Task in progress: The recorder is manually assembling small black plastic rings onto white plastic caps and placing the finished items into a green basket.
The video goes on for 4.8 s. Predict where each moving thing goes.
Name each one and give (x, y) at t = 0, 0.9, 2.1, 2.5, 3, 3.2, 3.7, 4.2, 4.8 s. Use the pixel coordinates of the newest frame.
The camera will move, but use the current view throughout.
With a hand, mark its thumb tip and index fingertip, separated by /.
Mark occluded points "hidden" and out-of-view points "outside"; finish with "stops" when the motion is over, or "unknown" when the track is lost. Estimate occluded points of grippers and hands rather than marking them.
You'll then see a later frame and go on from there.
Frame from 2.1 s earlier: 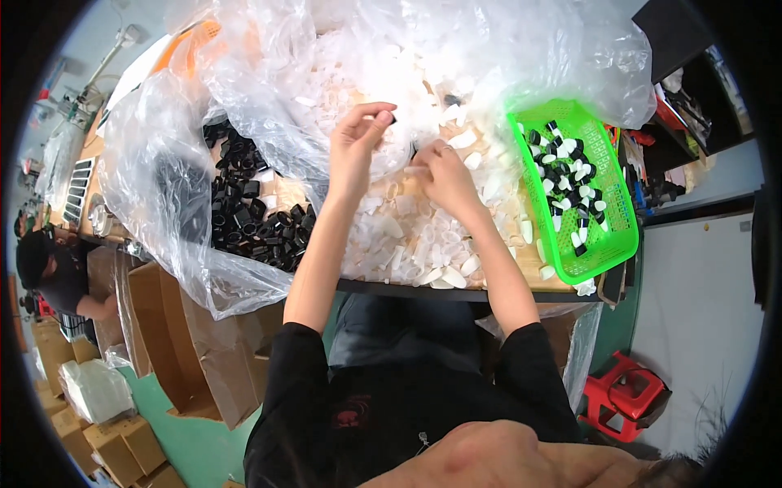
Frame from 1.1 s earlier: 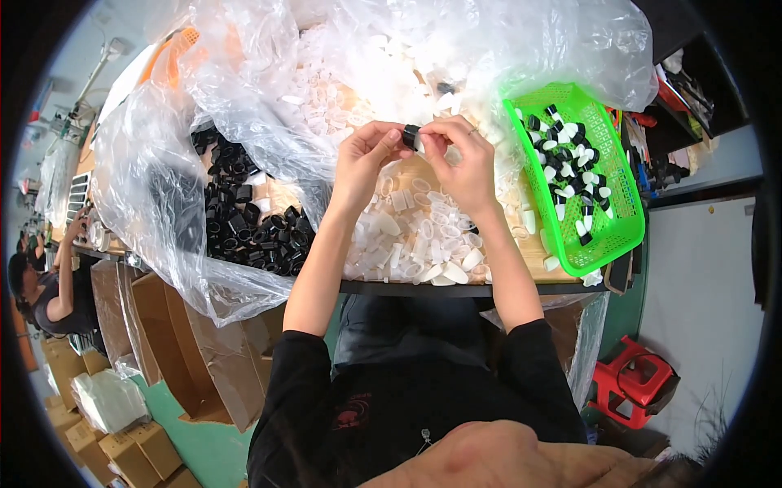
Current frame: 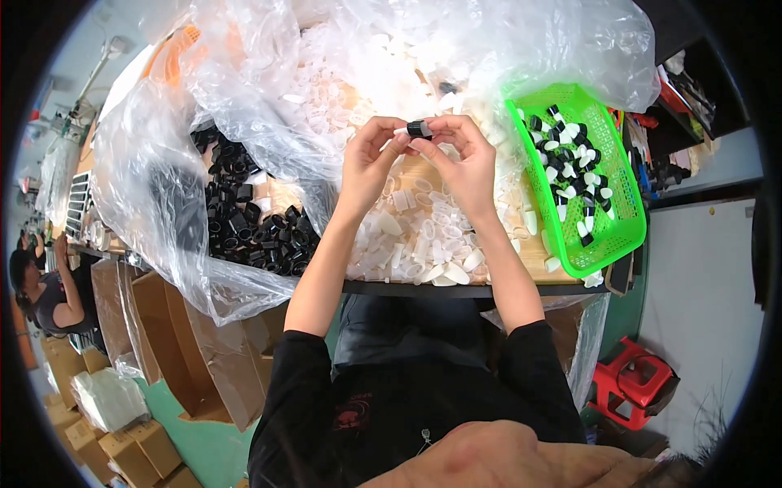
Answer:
black plastic ring: (417, 128) (407, 133) (419, 130) (417, 130) (407, 133) (406, 136) (414, 132) (410, 140) (405, 140)
left hand: (407, 136)/(408, 128) (408, 140)/(406, 120) (413, 148)/(413, 144) (412, 147)/(413, 141) (408, 146)/(409, 114) (406, 146)/(410, 116) (412, 146)/(414, 114) (413, 149)/(409, 129) (413, 148)/(407, 130)
right hand: (416, 145)/(430, 128) (424, 142)/(427, 132) (425, 149)/(430, 144) (420, 148)/(426, 144) (414, 150)/(419, 142) (419, 146)/(422, 138) (423, 147)/(424, 141) (423, 148)/(428, 142) (425, 148)/(419, 142)

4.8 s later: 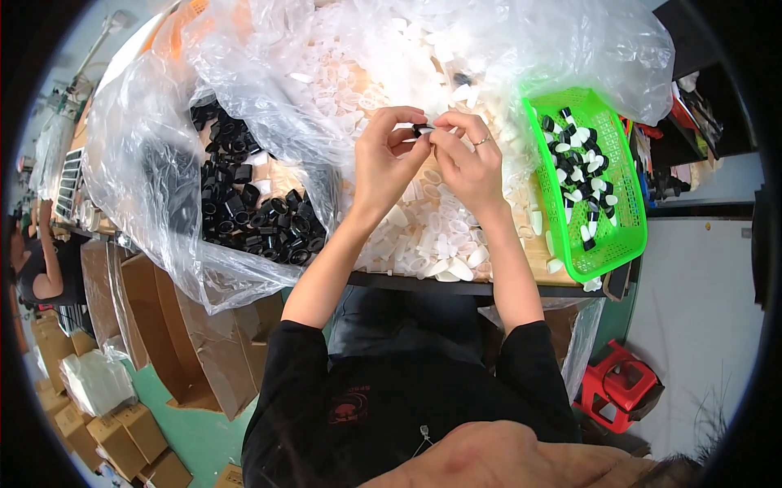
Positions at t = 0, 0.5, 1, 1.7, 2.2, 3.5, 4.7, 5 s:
black plastic ring: (420, 129) (432, 123) (448, 118) (444, 129) (441, 126) (408, 112) (425, 129) (426, 129)
left hand: (427, 138)/(423, 119) (425, 134)/(428, 116) (428, 132)/(428, 132) (425, 130)/(417, 134) (427, 133)/(429, 135) (418, 130)/(413, 111) (423, 140)/(426, 116) (421, 141)/(427, 118)
right hand: (440, 139)/(436, 133) (436, 134)/(443, 122) (448, 133)/(445, 118) (444, 136)/(440, 130) (446, 131)/(437, 127) (439, 139)/(438, 127) (446, 134)/(443, 128) (443, 136)/(435, 130)

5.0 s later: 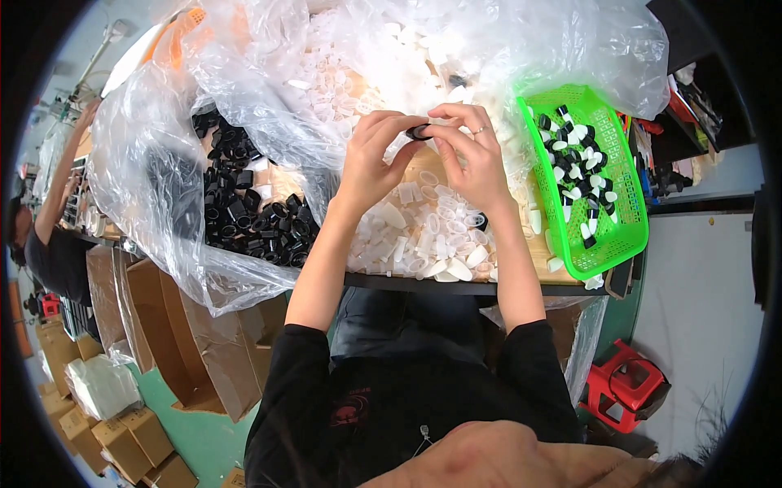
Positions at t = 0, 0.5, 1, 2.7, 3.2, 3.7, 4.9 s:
black plastic ring: (419, 132) (400, 115) (402, 116) (590, 134) hidden hidden hidden
black plastic ring: hidden hidden hidden hidden (258, 145) (402, 110) (426, 126)
white plastic cap: hidden (442, 145) (442, 145) (442, 145) (442, 145) hidden (432, 130)
left hand: (416, 143)/(420, 121) (403, 128)/(398, 105) (400, 131)/(399, 110) (249, 178)/(245, 173) (262, 146)/(257, 132) (394, 112)/(397, 95) (420, 135)/(431, 113)
right hand: (436, 138)/(428, 132) (475, 128)/(469, 124) (432, 176)/(434, 173) (584, 119)/(596, 114) (484, 120)/(482, 113) (453, 139)/(451, 132) (442, 133)/(442, 124)

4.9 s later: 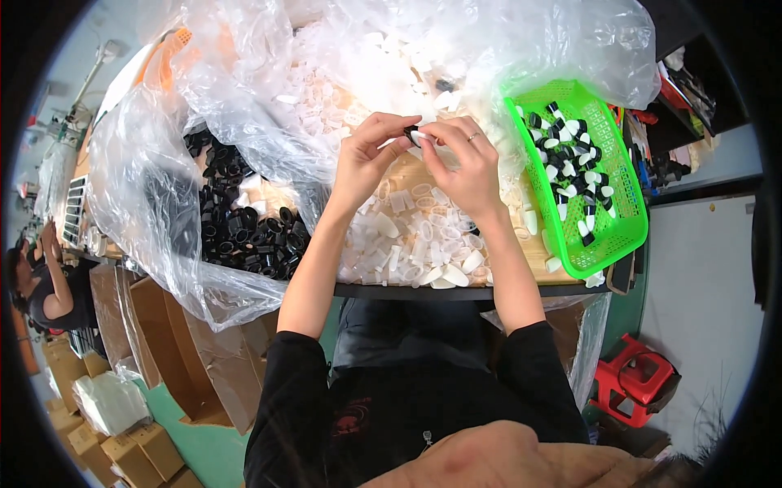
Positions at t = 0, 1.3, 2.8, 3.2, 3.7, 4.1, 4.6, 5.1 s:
black plastic ring: (412, 134) (412, 136) (419, 128) (362, 108) (386, 117) (416, 136) (408, 129) (398, 123)
white plastic cap: (418, 138) (417, 139) (405, 138) (362, 105) (386, 117) (416, 136) (408, 129) (398, 123)
left hand: (406, 143)/(417, 120) (396, 140)/(401, 122) (411, 140)/(411, 139) (366, 113)/(361, 101) (388, 132)/(384, 110) (414, 150)/(412, 125) (408, 144)/(404, 122) (401, 137)/(393, 117)
right hand: (429, 139)/(427, 131) (413, 147)/(424, 131) (428, 134)/(421, 128) (391, 177)/(383, 172) (377, 199)/(366, 198) (437, 137)/(437, 125) (448, 125)/(441, 119) (443, 152)/(437, 150)

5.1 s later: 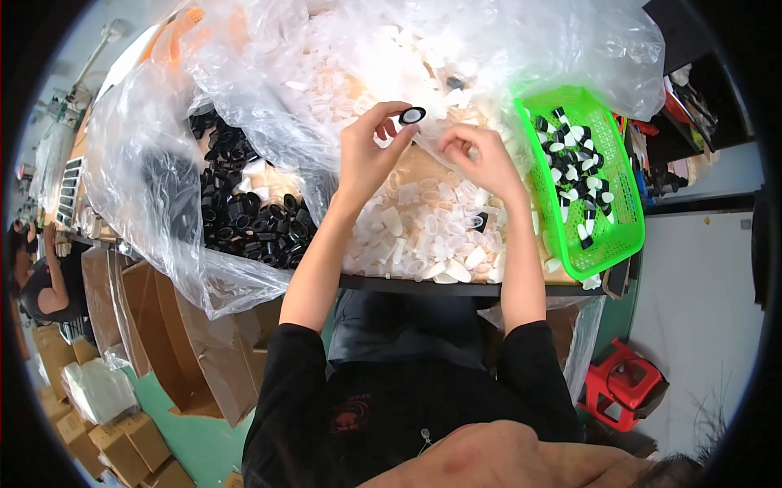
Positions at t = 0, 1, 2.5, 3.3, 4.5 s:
white plastic cap: hidden hidden (464, 130) (434, 125) (412, 127)
left hand: (414, 130)/(408, 109) (421, 135)/(424, 122) (256, 161)/(255, 156) (412, 127)/(423, 111) (412, 127)/(413, 126)
right hand: (453, 148)/(448, 146) (437, 136)/(433, 129) (475, 126)/(474, 116) (438, 131)/(445, 120) (430, 135)/(437, 124)

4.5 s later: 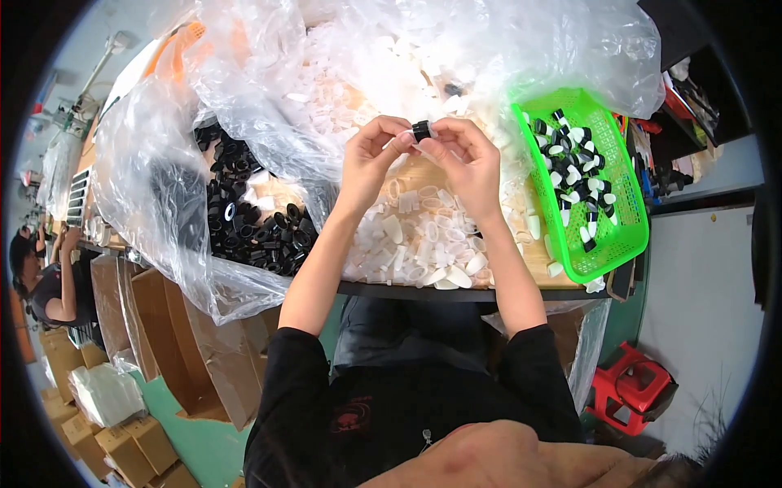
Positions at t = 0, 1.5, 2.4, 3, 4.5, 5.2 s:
black plastic ring: (422, 131) (398, 122) (398, 122) (415, 134) (413, 138) (419, 139)
white plastic cap: (407, 135) (398, 122) (399, 123) (415, 136) hidden hidden
left hand: (408, 136)/(409, 135) (398, 132)/(397, 115) (399, 135)/(397, 112) (414, 148)/(413, 126) (414, 148)/(416, 127) (413, 142)/(420, 130)
right hand: (425, 143)/(432, 132) (430, 155)/(429, 155) (397, 189)/(385, 178) (436, 141)/(435, 136) (429, 146)/(428, 140) (427, 138)/(427, 130)

